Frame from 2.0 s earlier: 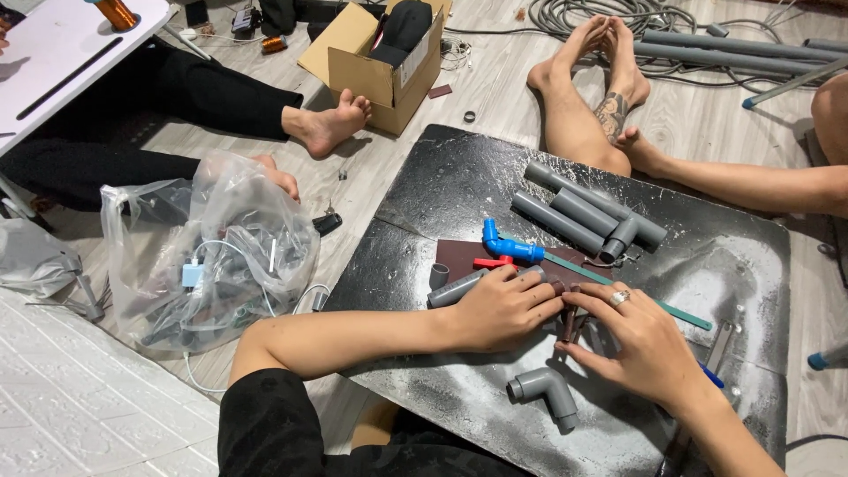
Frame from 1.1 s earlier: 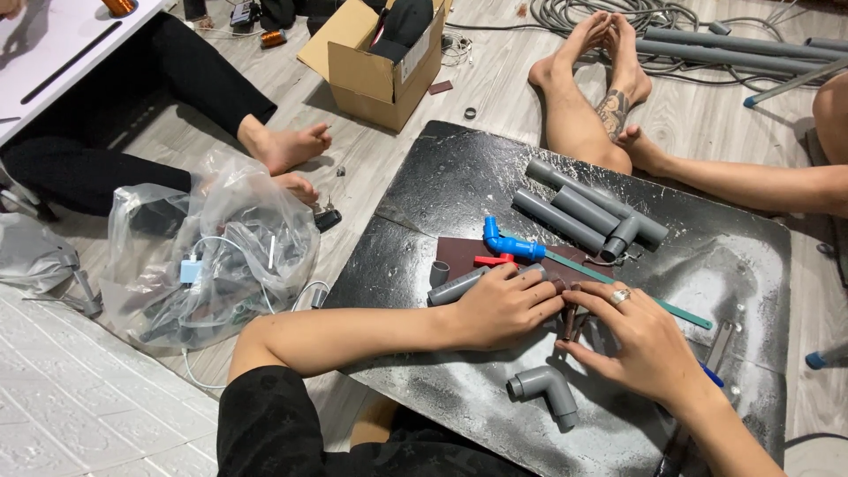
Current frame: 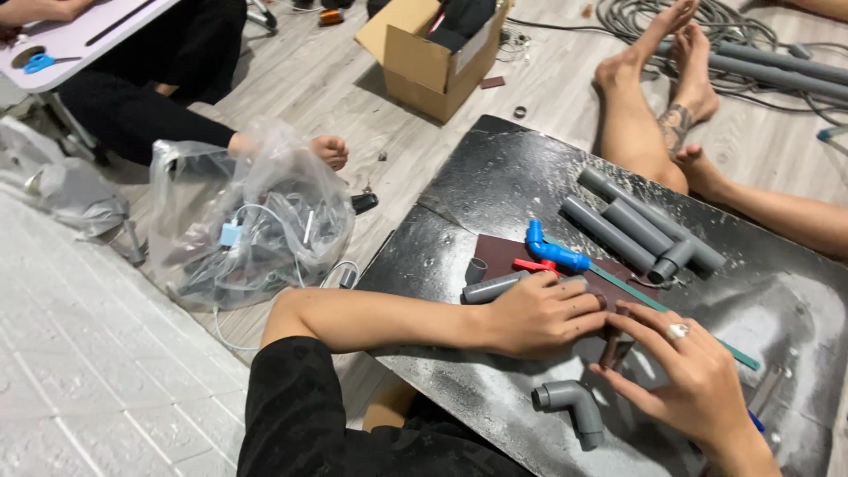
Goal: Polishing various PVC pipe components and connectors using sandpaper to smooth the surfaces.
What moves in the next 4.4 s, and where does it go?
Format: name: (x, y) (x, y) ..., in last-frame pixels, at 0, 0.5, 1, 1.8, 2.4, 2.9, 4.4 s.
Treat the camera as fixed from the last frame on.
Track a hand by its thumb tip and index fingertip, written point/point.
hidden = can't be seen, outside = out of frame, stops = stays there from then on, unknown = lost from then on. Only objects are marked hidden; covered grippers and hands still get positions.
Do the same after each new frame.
small folded maroon sandpaper piece: (612, 347) (620, 334) (610, 346) (620, 339) (617, 351) (630, 338) (628, 344)
left hand: (591, 322)/(609, 307) (585, 322)/(607, 308) (586, 319)/(607, 306) (587, 319)/(610, 301) (586, 318)/(610, 305) (587, 318)/(613, 304) (609, 312)/(628, 303)
right hand: (609, 368)/(614, 315) (606, 358)/(627, 311) (601, 360)/(623, 317) (608, 360)/(627, 324) (604, 362)/(614, 331) (613, 355)/(624, 322) (614, 344)/(636, 328)

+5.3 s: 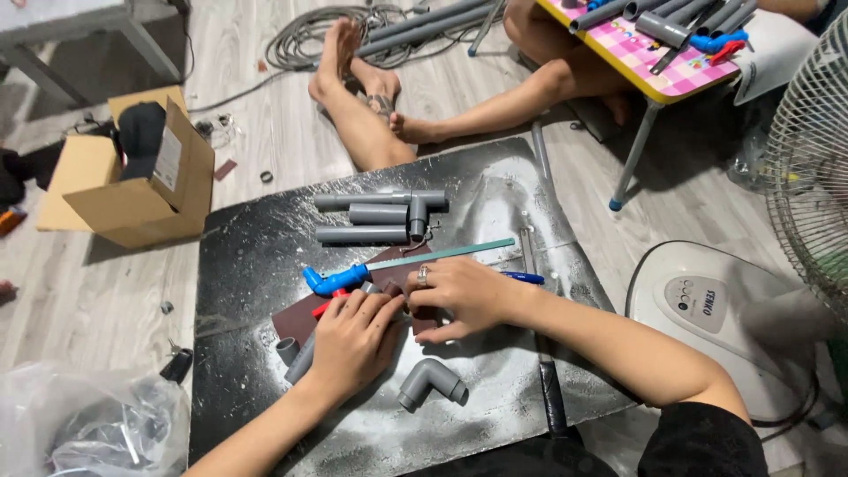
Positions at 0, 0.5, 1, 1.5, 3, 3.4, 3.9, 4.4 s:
right hand: (417, 335)/(419, 306) (416, 338)/(419, 307) (415, 339)/(415, 310) (415, 339)/(415, 309) (411, 324)/(404, 297) (410, 323)/(401, 295) (404, 335)/(412, 310) (403, 324)/(410, 299)

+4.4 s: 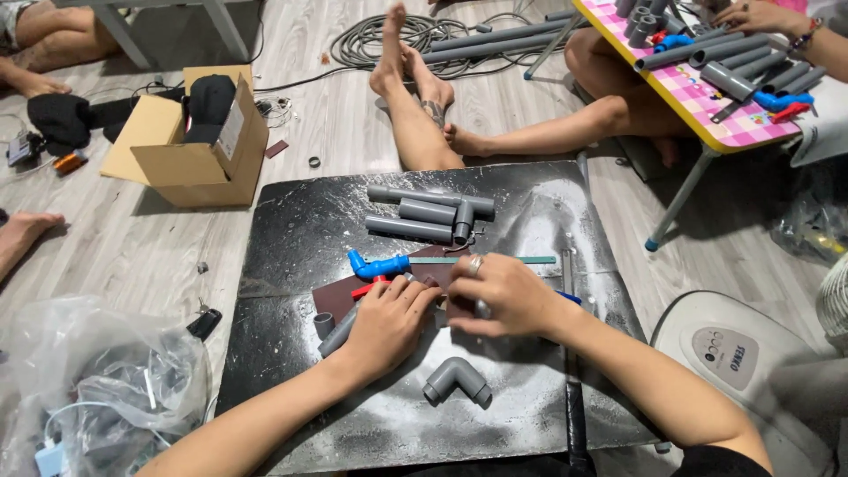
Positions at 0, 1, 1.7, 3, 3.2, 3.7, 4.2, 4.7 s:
small folded maroon sandpaper piece: (458, 309) (458, 314) (458, 309) (457, 310) (454, 337) (456, 311) (452, 328) (454, 330)
right hand: (447, 321)/(457, 299) (447, 328)/(448, 300) (446, 325)/(448, 299) (447, 326)/(450, 302) (440, 346)/(441, 320) (446, 326)/(448, 302) (444, 341)/(444, 314) (444, 339)/(445, 312)

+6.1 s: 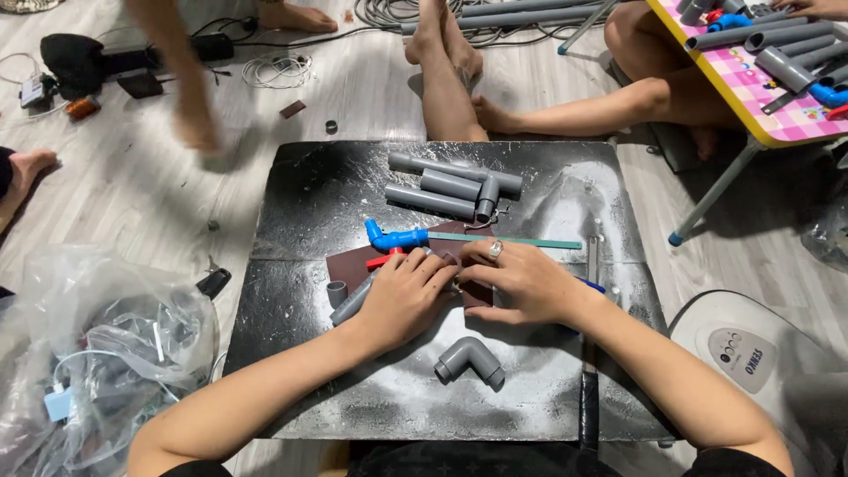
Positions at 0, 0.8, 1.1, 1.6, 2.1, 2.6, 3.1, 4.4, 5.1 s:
left hand: (454, 287)/(454, 267) (451, 279)/(459, 269) (457, 285)/(458, 272) (450, 292)/(463, 277) (441, 281)/(471, 259) (445, 281)/(445, 269) (444, 278)/(433, 277) (450, 285)/(445, 265) (444, 279)/(445, 264)
right hand: (465, 307)/(463, 279) (466, 303)/(458, 249) (477, 313)/(451, 251) (468, 291)/(452, 259) (472, 273)/(474, 278) (470, 284)/(481, 289) (464, 282)/(483, 290) (478, 279)/(466, 251) (481, 261)/(469, 265)

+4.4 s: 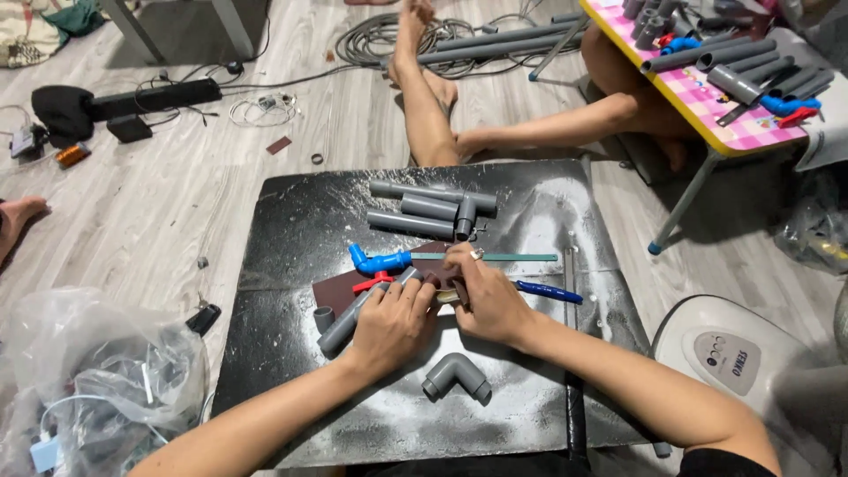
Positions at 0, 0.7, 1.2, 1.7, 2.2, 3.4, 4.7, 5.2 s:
left hand: (434, 299)/(427, 280) (427, 294)/(427, 279) (426, 291)/(429, 281) (427, 288)/(429, 272) (427, 285)/(429, 281) (422, 284)/(433, 266) stops
right hand: (461, 291)/(446, 265) (460, 274)/(449, 278) (459, 292)/(449, 289) (458, 306)/(451, 295) (468, 287)/(457, 276) (459, 284)/(440, 294) (455, 284)/(441, 288) (450, 284)/(442, 288)

